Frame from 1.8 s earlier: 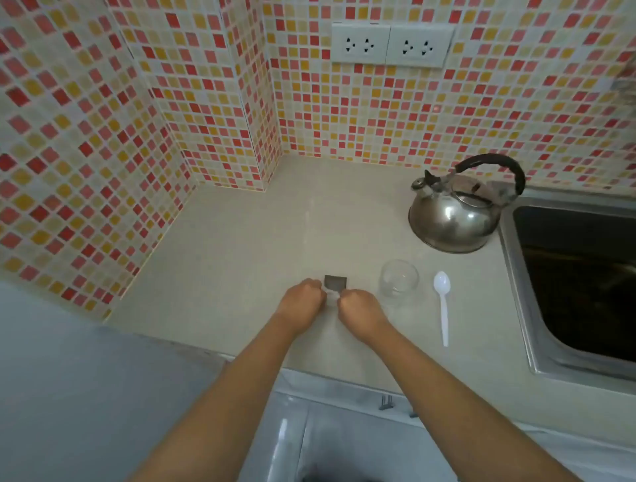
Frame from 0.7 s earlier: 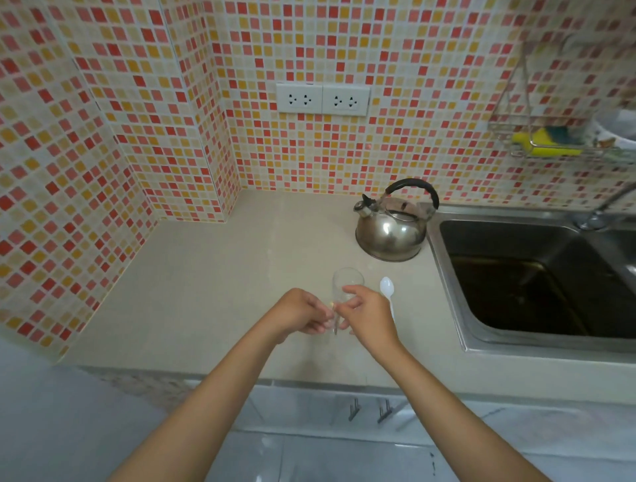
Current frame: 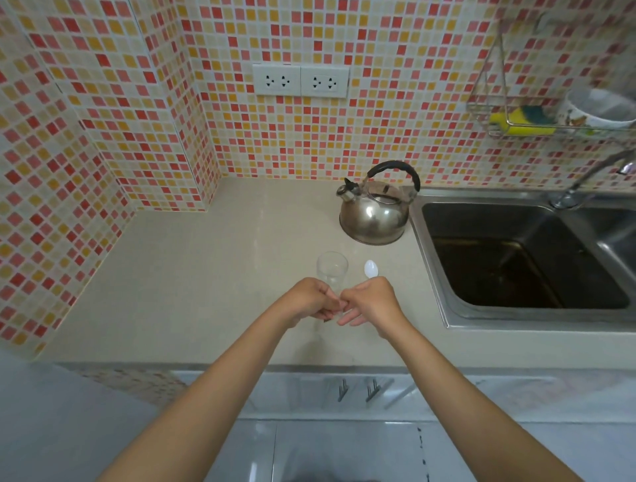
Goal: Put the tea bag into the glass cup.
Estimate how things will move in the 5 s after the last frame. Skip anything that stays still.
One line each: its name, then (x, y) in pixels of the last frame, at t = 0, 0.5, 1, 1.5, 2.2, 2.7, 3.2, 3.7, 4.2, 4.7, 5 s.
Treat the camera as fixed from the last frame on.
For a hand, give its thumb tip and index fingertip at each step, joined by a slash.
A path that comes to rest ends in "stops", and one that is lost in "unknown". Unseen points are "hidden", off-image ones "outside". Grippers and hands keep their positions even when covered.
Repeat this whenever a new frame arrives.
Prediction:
small clear plastic tea bag: (333, 308) (337, 308) (339, 307) (350, 284) (342, 283) (320, 258) (306, 260) (318, 252) (327, 257) (337, 263) (337, 263)
white plastic spoon: (372, 271) (372, 271) (372, 271) (372, 271) (372, 271) (372, 271) (373, 278) (365, 250) (364, 257) (366, 260) (367, 262)
left hand: (340, 306)/(337, 306) (340, 296)/(343, 301) (337, 299)/(340, 304) (348, 284)/(351, 270) (354, 291)/(351, 264) (325, 261)/(323, 242) (313, 262)/(309, 242) (330, 260)/(324, 235) (329, 264)/(332, 242) (325, 252)/(327, 256) (321, 253)/(327, 255)
right hand: (344, 303)/(341, 308) (349, 295)/(348, 300) (353, 295)/(348, 305) (363, 281)/(363, 294) (363, 279)/(364, 286) (380, 271)/(383, 280) (379, 293)/(379, 297) (379, 263)/(372, 261) (377, 264)/(371, 267) (384, 266)/(375, 261) (382, 266)/(375, 256)

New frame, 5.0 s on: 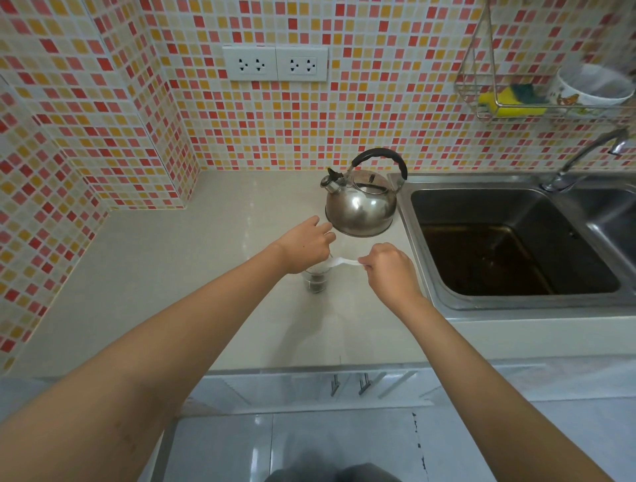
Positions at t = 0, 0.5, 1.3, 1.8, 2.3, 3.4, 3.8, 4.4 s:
small clear plastic tea bag: (321, 260) (321, 260) (303, 252) (296, 249) (300, 245) (315, 258) (317, 263) (312, 254)
white plastic spoon: (349, 262) (350, 262) (369, 280) (363, 287) stops
left hand: (304, 250)/(310, 252) (307, 246)/(312, 250) (311, 258)/(308, 236) (311, 257)/(305, 236) (318, 252)/(307, 233) (304, 243)/(305, 244) (310, 249)/(311, 251) (308, 250)/(303, 240)
right hand: (368, 262)/(360, 252) (371, 262)/(365, 254) (367, 290)/(376, 292) (357, 294)/(368, 300) (344, 243)/(339, 261) (325, 244)/(325, 247) (322, 248)/(320, 251) (324, 238)/(323, 244)

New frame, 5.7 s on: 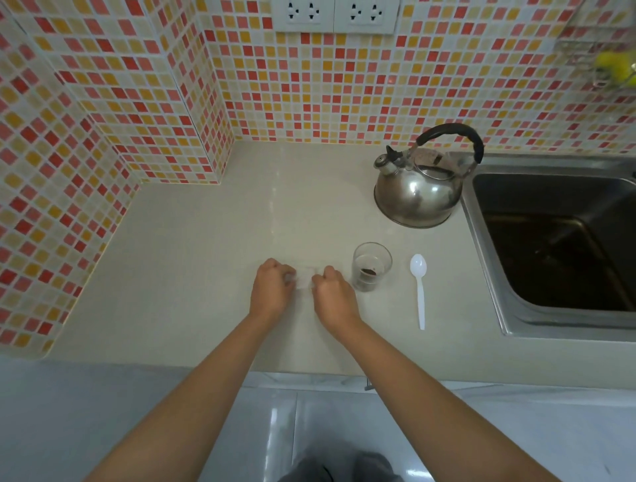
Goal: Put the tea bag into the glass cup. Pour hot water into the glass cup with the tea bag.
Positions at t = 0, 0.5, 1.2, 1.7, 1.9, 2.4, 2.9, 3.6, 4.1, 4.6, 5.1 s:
steel kettle with black handle: (418, 187) (418, 187) (418, 187) (423, 186) (424, 186) (448, 192) (470, 228) (473, 262) (473, 262) (477, 261) (483, 261)
left hand: (289, 280)/(294, 275) (295, 295)/(297, 281) (387, 165)/(383, 150) (391, 152)/(388, 145) (389, 154)/(387, 154) (406, 154)/(404, 145) (413, 198)/(411, 185) (404, 239)/(404, 223) stops
right hand: (327, 290)/(319, 282) (351, 329)/(359, 318) (447, 194)/(466, 162) (435, 143)/(434, 129) (434, 143)/(432, 131) (448, 142)/(446, 126) (461, 177)/(452, 155) (444, 216)/(434, 197) (442, 217)/(432, 201) stops

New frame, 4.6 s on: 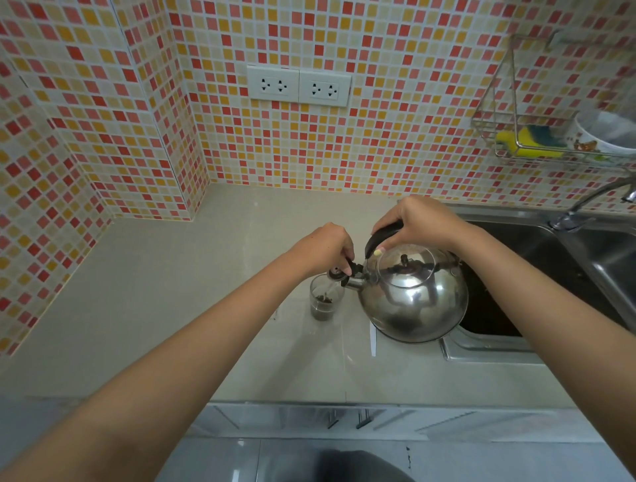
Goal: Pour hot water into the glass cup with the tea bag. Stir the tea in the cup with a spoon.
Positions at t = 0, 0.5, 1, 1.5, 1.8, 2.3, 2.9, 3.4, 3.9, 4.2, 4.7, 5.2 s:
white plastic spoon: (373, 338) (373, 338) (373, 338) (373, 338) (373, 338) (373, 338) (373, 338) (373, 338) (372, 323) (376, 320) (362, 269) (340, 286)
steel kettle with black handle: (411, 289) (416, 289) (418, 290) (409, 283) (401, 256) (381, 230) (378, 229) stops
left hand: (348, 270)/(350, 258) (351, 269)/(353, 256) (353, 269)/(355, 256) (349, 258)/(351, 247) (353, 220)/(354, 209) (346, 200)/(345, 193) (347, 199)/(344, 192) (335, 226)/(332, 222) (334, 316)/(326, 276) (331, 314)/(325, 278) stops
right hand: (377, 251)/(370, 238) (379, 250)/(372, 239) (381, 249)/(374, 238) (396, 238)/(393, 228) (401, 207)/(400, 196) (389, 195)/(388, 187) (386, 193)/(384, 186) (390, 204)/(390, 186) (368, 331)/(384, 330) (380, 328)/(384, 330) (366, 261)/(367, 262) (342, 274)/(340, 285)

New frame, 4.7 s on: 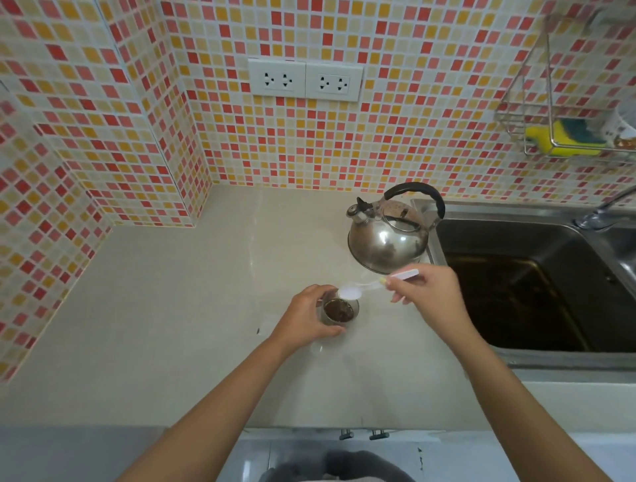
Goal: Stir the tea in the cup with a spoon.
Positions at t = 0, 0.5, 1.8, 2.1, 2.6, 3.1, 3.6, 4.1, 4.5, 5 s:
white plastic spoon: (378, 283) (353, 300) (352, 304) (355, 294) (347, 303) stops
right hand: (385, 280)/(386, 282) (357, 292)/(356, 304) (362, 294)/(354, 299) (371, 284)/(362, 286) (357, 296)/(349, 302) stops

